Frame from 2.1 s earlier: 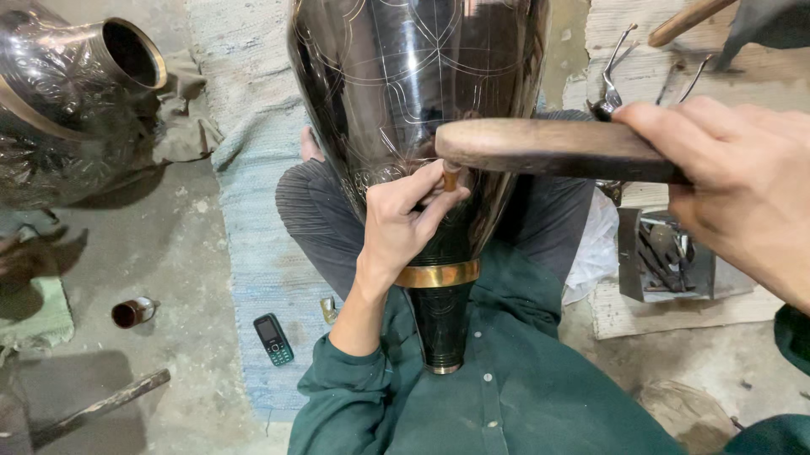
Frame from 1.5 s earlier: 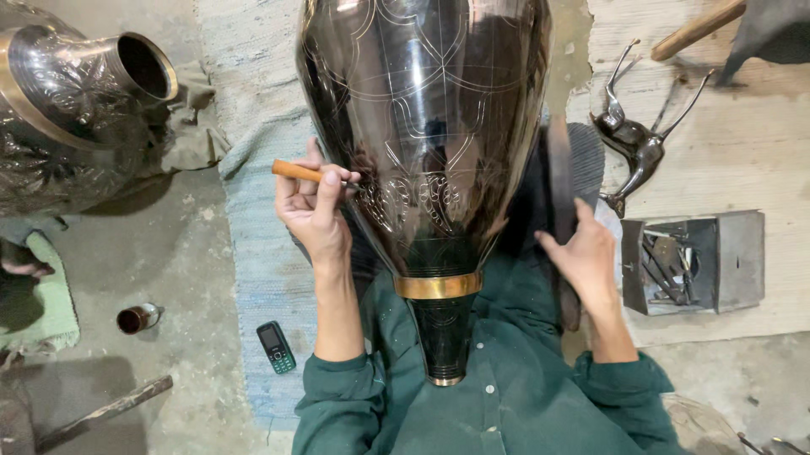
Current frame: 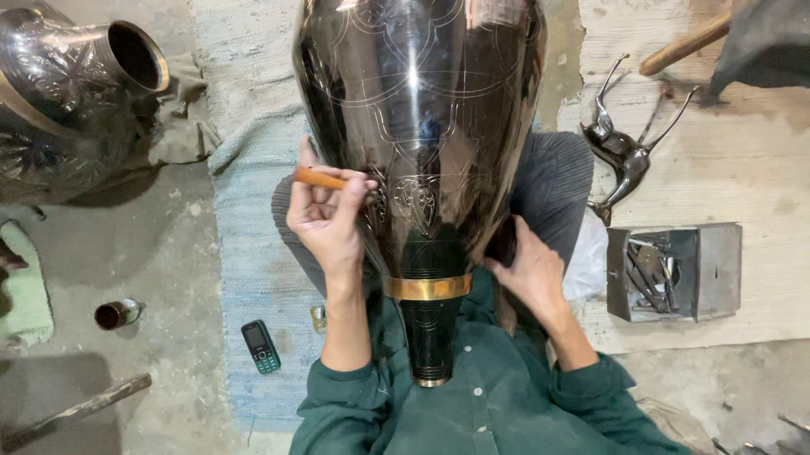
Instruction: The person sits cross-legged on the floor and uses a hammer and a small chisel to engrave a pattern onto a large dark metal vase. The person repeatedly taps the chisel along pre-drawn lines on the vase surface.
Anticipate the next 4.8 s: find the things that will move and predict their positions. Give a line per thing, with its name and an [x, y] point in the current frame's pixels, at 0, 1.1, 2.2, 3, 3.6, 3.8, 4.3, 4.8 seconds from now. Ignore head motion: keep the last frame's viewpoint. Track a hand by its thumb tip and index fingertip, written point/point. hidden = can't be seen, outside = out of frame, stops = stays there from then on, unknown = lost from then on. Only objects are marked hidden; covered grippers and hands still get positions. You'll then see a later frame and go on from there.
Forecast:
small orange-handled chisel: [332, 181] [401, 164] [473, 150] [493, 175] [482, 155] [486, 162] [467, 144] [413, 160]
flat wooden mallet: [504, 259] [577, 94] [614, 157] [651, 220] [590, 210] [608, 198] [618, 137] [572, 113]
left hand: [355, 179]/[339, 172] [425, 165]/[387, 141] [470, 174]/[481, 124] [482, 193]/[511, 163] [474, 178]/[494, 137] [479, 182]/[503, 145] [466, 165]/[472, 122] [432, 163]/[412, 154]
right hand: [490, 256]/[518, 216] [606, 128]/[612, 84] [662, 192]/[665, 161] [610, 223]/[646, 221] [581, 224]/[613, 213] [592, 207]/[620, 190] [676, 159]/[658, 113] [661, 123]/[606, 64]

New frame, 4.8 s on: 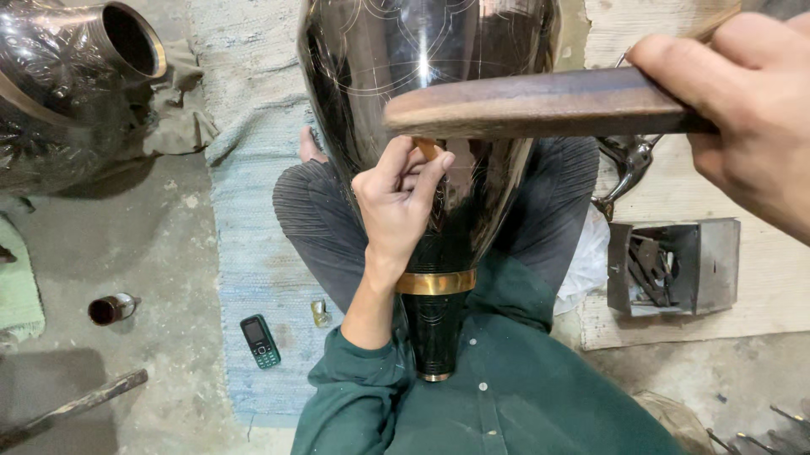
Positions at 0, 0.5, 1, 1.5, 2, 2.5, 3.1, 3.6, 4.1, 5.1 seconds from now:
small orange-handled chisel: [428, 149] [400, 162] [396, 159] [392, 156] [464, 133] [508, 154] [447, 151] [460, 149] [466, 147] [515, 164]
flat wooden mallet: [595, 102] [587, 83] [494, 108] [570, 90] [632, 155] [622, 184] [616, 103] [609, 128] [627, 151] [619, 204]
left hand: [446, 152]/[426, 143] [426, 159]/[398, 151] [424, 162]/[401, 149] [422, 151]/[397, 141] [472, 154]/[478, 105] [498, 173]/[525, 127] [465, 162]/[448, 130] [470, 167]/[462, 136] [475, 167]/[470, 123] [505, 183]/[531, 143]
right hand: [684, 113]/[633, 51] [677, 87]/[632, 43] [589, 69]/[533, 26] [671, 98]/[629, 43] [662, 192]/[662, 143] [639, 200]/[647, 172] [672, 133]/[654, 76] [669, 157]/[650, 96] [691, 175]/[676, 132] [636, 223]/[644, 194]

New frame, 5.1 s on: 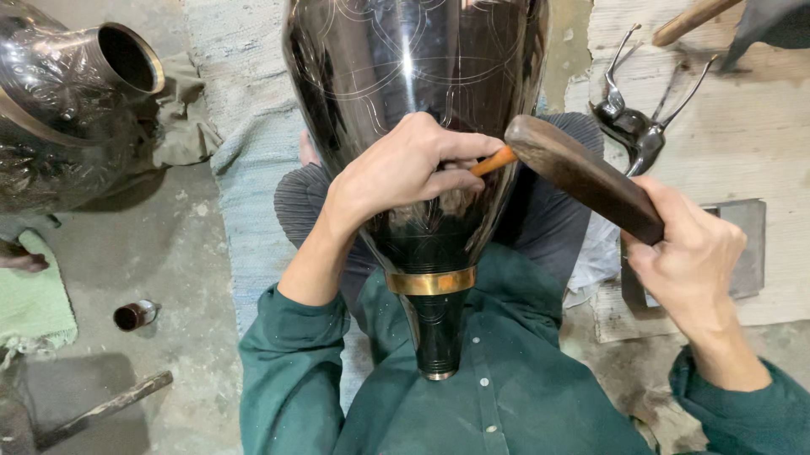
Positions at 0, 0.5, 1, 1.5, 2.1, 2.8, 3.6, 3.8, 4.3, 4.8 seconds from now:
small orange-handled chisel: [491, 163] [500, 188] [447, 154] [458, 159] [496, 173] [499, 175] [503, 187] [488, 168] [446, 160] [432, 155]
flat wooden mallet: [607, 196] [641, 238] [587, 198] [608, 151] [608, 212] [550, 234] [585, 225] [591, 198] [590, 105] [584, 133]
left hand: [482, 183]/[505, 141] [476, 195]/[514, 174] [460, 172]/[452, 126] [466, 176]/[459, 126] [483, 192]/[515, 150] [487, 189]/[529, 157] [481, 191]/[526, 171] [477, 189]/[501, 151] [451, 180]/[447, 139] [446, 166]/[432, 129]
right hand: [627, 214]/[633, 185] [593, 237]/[617, 233] [589, 219]/[604, 181] [651, 171]/[650, 112] [615, 236]/[630, 207] [555, 258]/[572, 224] [577, 238]/[607, 212] [603, 214]/[615, 183] [636, 154]/[617, 88] [638, 169]/[611, 109]

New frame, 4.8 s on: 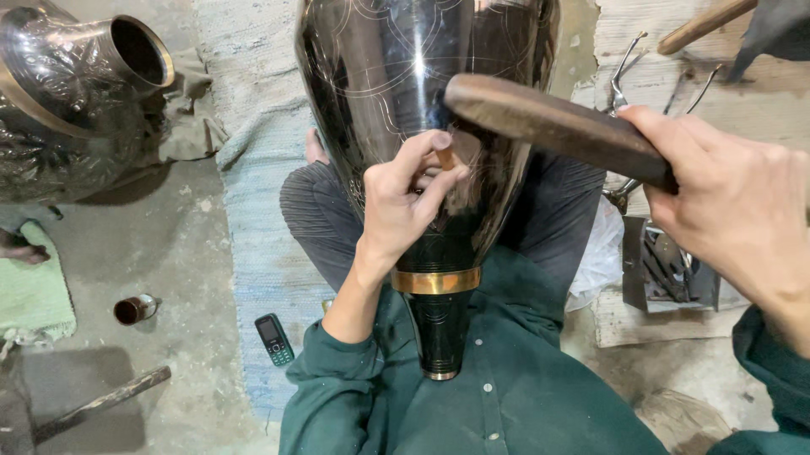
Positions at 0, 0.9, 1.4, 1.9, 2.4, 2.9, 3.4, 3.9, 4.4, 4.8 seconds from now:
small orange-handled chisel: [445, 157] [479, 158] [489, 167] [509, 190] [486, 172] [459, 172] [464, 176] [466, 184] [471, 185] [466, 192]
flat wooden mallet: [597, 139] [683, 128] [590, 188] [601, 225] [634, 159] [596, 169] [596, 168] [592, 164] [603, 155] [591, 184]
left hand: [458, 168]/[447, 131] [477, 179]/[480, 137] [484, 190]/[510, 141] [487, 198]/[527, 171] [478, 194]/[494, 160] [468, 189]/[462, 149] [466, 192]/[462, 167] [465, 200]/[470, 170] [467, 206]/[480, 167] [467, 211]/[475, 177]
right hand: [650, 176]/[626, 116] [669, 175]/[695, 109] [603, 211]/[613, 170] [596, 238]/[622, 205] [620, 192]/[652, 142] [649, 201]/[616, 140] [644, 194]/[622, 141] [631, 191]/[611, 137] [610, 192]/[623, 131] [632, 209]/[603, 156]

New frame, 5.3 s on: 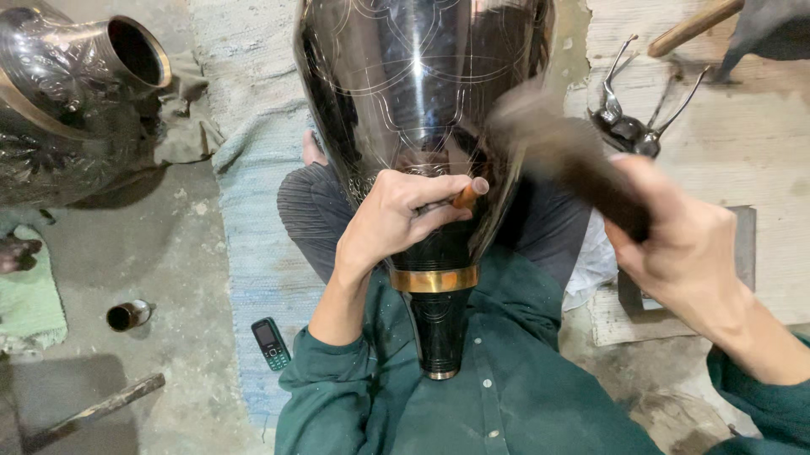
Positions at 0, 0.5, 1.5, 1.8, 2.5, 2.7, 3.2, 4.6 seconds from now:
small orange-handled chisel: [466, 196] [396, 153] [419, 160] [411, 158] [455, 131] [479, 124] [508, 151] [423, 134]
flat wooden mallet: [595, 179] [607, 160] [557, 111] [558, 110] [634, 109] [670, 121] [616, 205] [595, 133]
left hand: [465, 215]/[476, 181] [424, 162]/[410, 141] [438, 157]/[419, 147] [437, 157]/[407, 139] [469, 148]/[457, 102] [483, 154]/[486, 100] [500, 175]/[532, 133] [442, 148]/[419, 113]
right hand: [611, 202]/[616, 148] [616, 191]/[632, 137] [640, 114]/[573, 58] [643, 108]/[582, 63] [675, 146]/[669, 78] [674, 182]/[691, 118] [624, 231]/[642, 188] [649, 183]/[630, 116]

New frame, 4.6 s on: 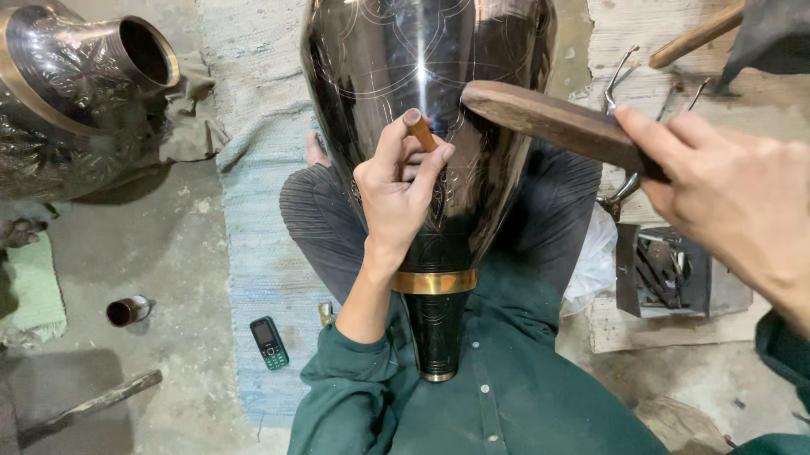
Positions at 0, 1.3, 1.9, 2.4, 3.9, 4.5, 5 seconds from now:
small orange-handled chisel: [424, 136] [415, 179] [439, 161] [461, 145] [470, 156] [455, 153] [440, 153]
flat wooden mallet: [595, 136] [583, 103] [549, 139] [617, 86] [606, 143] [610, 146] [617, 107]
left hand: [443, 150]/[420, 115] [440, 171]/[418, 173] [441, 170]/[426, 167] [472, 163]/[461, 126] [481, 166]/[477, 130] [470, 162]/[456, 139] [453, 165]/[437, 131]
right hand: [649, 187]/[630, 120] [659, 95]/[598, 61] [653, 141]/[568, 90] [653, 139]/[646, 69] [679, 179]/[641, 115] [689, 187]/[658, 122] [650, 159]/[639, 89]

